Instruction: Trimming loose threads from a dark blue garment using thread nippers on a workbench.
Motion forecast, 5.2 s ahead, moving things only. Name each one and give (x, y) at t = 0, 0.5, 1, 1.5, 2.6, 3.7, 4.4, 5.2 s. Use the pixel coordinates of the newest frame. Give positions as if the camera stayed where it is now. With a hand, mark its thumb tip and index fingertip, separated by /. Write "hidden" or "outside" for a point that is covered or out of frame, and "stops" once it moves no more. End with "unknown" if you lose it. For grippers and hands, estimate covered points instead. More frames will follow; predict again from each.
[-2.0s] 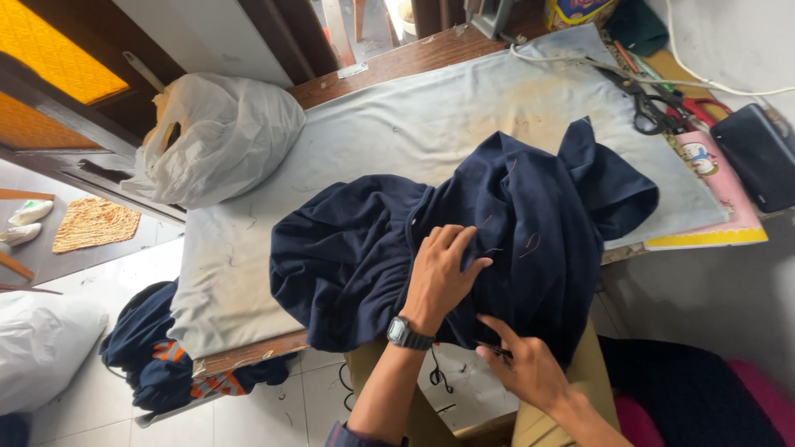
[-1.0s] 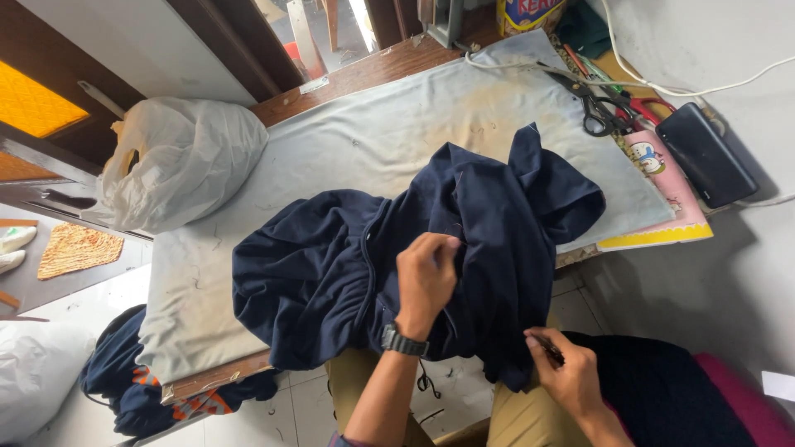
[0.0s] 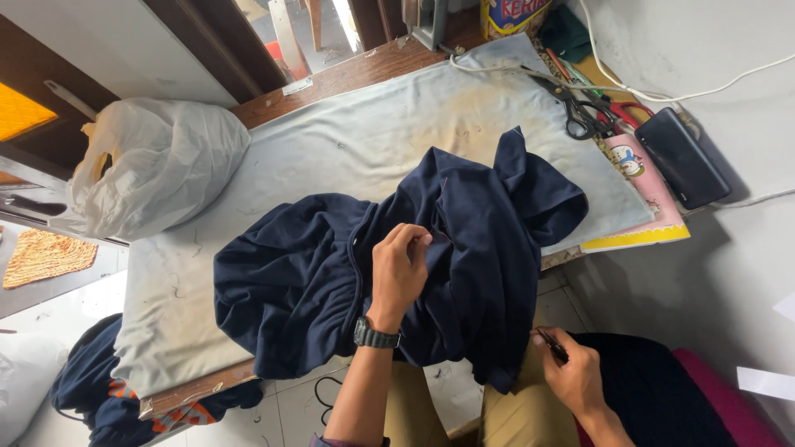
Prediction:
dark navy hooded garment: (422, 261) (424, 260) (427, 262) (427, 262) (412, 262) (406, 265) (397, 273) (379, 291)
small black thread nippers: (553, 345) (532, 349) (535, 358) (532, 357) (533, 352) (513, 366) (510, 310) (571, 271)
left hand: (424, 237)/(429, 242) (429, 247)/(424, 249) (427, 227)/(428, 234) (446, 238)/(445, 254) (399, 218)/(397, 223) (384, 348)/(365, 299) (286, 318)/(288, 342) (273, 309)/(247, 311)
right hand: (536, 341)/(534, 336) (515, 344)/(513, 338) (517, 351)/(512, 346) (512, 350)/(510, 350) (514, 346)/(514, 352) (491, 367)/(497, 350) (491, 308)/(508, 298) (560, 276)/(553, 262)

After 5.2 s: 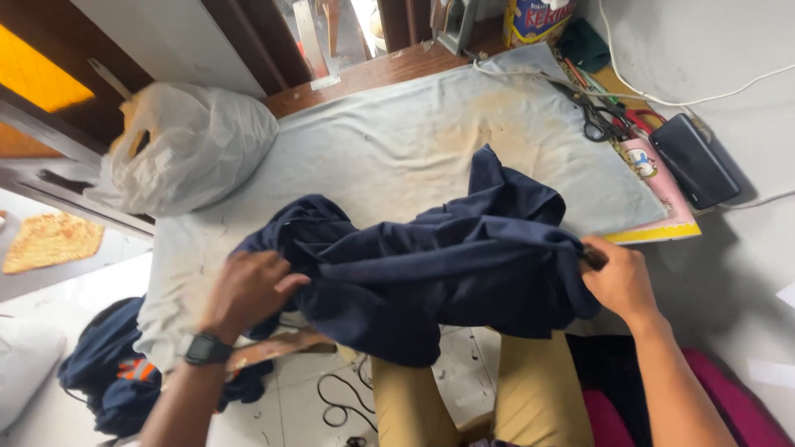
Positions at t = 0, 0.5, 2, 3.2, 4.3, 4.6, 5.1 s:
dark navy hooded garment: (410, 267) (402, 254) (404, 260) (394, 278) (400, 233) (397, 232) (406, 236)
small black thread nippers: (593, 257) (601, 312) (576, 228) (537, 303) (469, 315) (450, 355) (462, 366)
left hand: (308, 279)/(281, 280) (425, 273)/(423, 282) (417, 286)/(416, 295) (267, 276)/(271, 279) (402, 302)/(398, 303) (401, 325)/(405, 332) (432, 325)/(414, 345)
right hand: (582, 262)/(576, 249) (584, 319)/(586, 316) (555, 224)/(560, 225) (539, 304)/(532, 295) (452, 311)/(451, 316) (448, 356)/(439, 360) (450, 369)/(455, 369)

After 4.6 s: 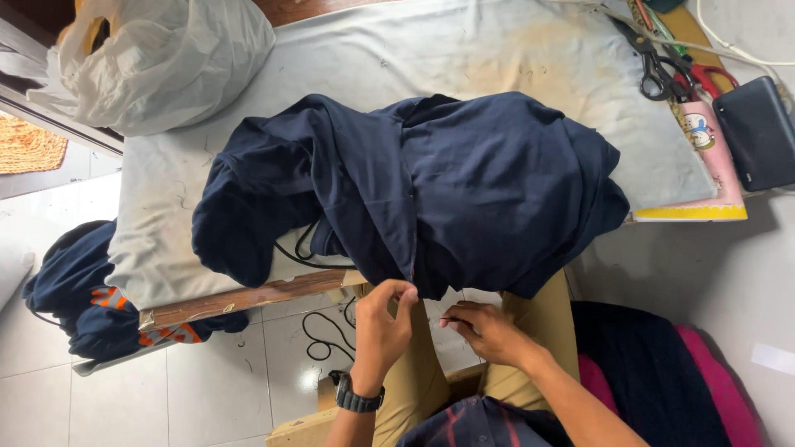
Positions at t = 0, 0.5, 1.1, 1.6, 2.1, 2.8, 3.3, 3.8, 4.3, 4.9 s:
dark navy hooded garment: (416, 186) (418, 189) (420, 191) (413, 206) (407, 209) (399, 200) (402, 200) (413, 175) (438, 181) (407, 181)
small black thread nippers: (455, 322) (458, 328) (444, 336) (463, 377) (459, 357) (452, 325) (493, 294) (501, 283) (512, 272) (617, 221)
left hand: (411, 291)/(415, 298) (437, 287)/(417, 306) (434, 311)/(422, 322) (426, 349)/(432, 338) (435, 380)/(437, 365) (406, 394)/(375, 404) (377, 384)/(395, 365) (343, 168)/(307, 123) (296, 185)/(304, 179) outside
right hand: (453, 322)/(442, 325) (447, 330)/(450, 329) (436, 337)/(444, 343) (443, 362)/(442, 362) (466, 384)/(481, 398) (428, 314)/(419, 308) (474, 276)/(471, 298) (471, 273)/(483, 225) (494, 248)/(485, 233) (591, 195)/(583, 188)

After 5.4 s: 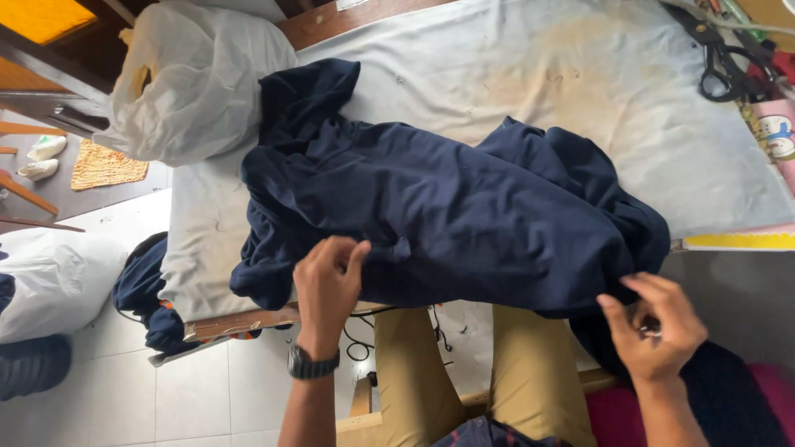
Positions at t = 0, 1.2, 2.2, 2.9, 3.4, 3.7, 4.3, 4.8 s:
dark navy hooded garment: (441, 217) (375, 219) (391, 224) (413, 193) (399, 199) stops
small black thread nippers: (650, 329) (547, 345) (649, 278) (585, 179) (575, 183) stops
black smartphone: (790, 180) (790, 180) (790, 180) (790, 180) (790, 180) (790, 180) outside (763, 171)
left hand: (366, 243)/(355, 259) (408, 311)/(408, 257) (352, 264)/(377, 252) (373, 209)/(347, 181) (367, 204)/(345, 180) stops
right hand: (605, 296)/(627, 281) (506, 350)/(512, 314) (645, 231)/(630, 220) (581, 180)/(576, 160) outside outside outside outside

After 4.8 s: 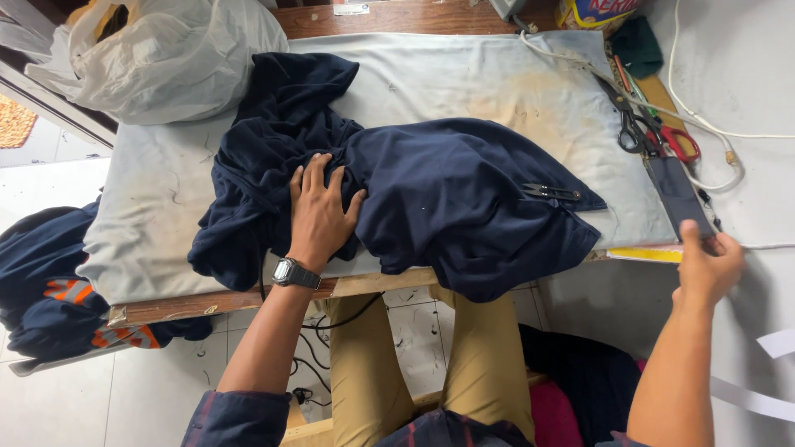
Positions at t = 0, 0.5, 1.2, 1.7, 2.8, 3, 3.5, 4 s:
dark navy hooded garment: (391, 192) (391, 196) (388, 189) (394, 190) (394, 193) (401, 196) (398, 192) (374, 190)
small black thread nippers: (551, 192) (551, 192) (551, 192) (551, 192) (551, 192) (551, 192) (532, 203) (614, 213)
black smartphone: (679, 199) (677, 202) (677, 199) (685, 192) (713, 184) (716, 188) (724, 184) (724, 184)
left hand: (362, 193)/(343, 169) (364, 196)/(343, 174) (335, 238)/(355, 212) (318, 206)/(331, 207) (340, 221)/(345, 200) (354, 251)/(338, 214) (478, 283)/(488, 253) (365, 196)/(368, 193)
right hand: (691, 223)/(708, 235) (674, 231)/(708, 230) (669, 236)/(708, 239) (688, 226)/(707, 230) (763, 212)/(711, 233) (751, 230)/(733, 247) (530, 212)/(523, 191) (600, 194)/(593, 201)

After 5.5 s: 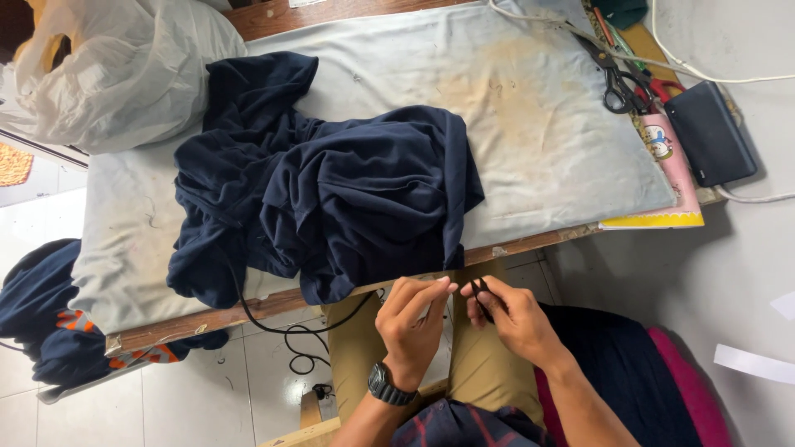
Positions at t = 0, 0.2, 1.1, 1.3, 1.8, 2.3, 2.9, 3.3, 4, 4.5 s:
small black thread nippers: (482, 298) (468, 294) (450, 303) (458, 294) (526, 280) (496, 301) (510, 296) (569, 212) (503, 278) (484, 296)
left hand: (449, 282)/(449, 281) (439, 297)/(438, 296) (445, 319)/(451, 327) (453, 323)/(456, 333) (476, 313)/(461, 295) (457, 290)/(460, 294) (465, 329)/(469, 301) (411, 269)/(400, 259) (456, 269)/(448, 261) (436, 276)/(438, 282)
right hand: (478, 292)/(462, 297) (448, 305)/(457, 303) (437, 309)/(464, 320) (448, 299)/(457, 309) (511, 270)/(510, 287) (477, 299)/(489, 316) (472, 294)/(495, 295) (534, 196)/(540, 205) (478, 274)/(479, 277) (464, 304)/(471, 304)

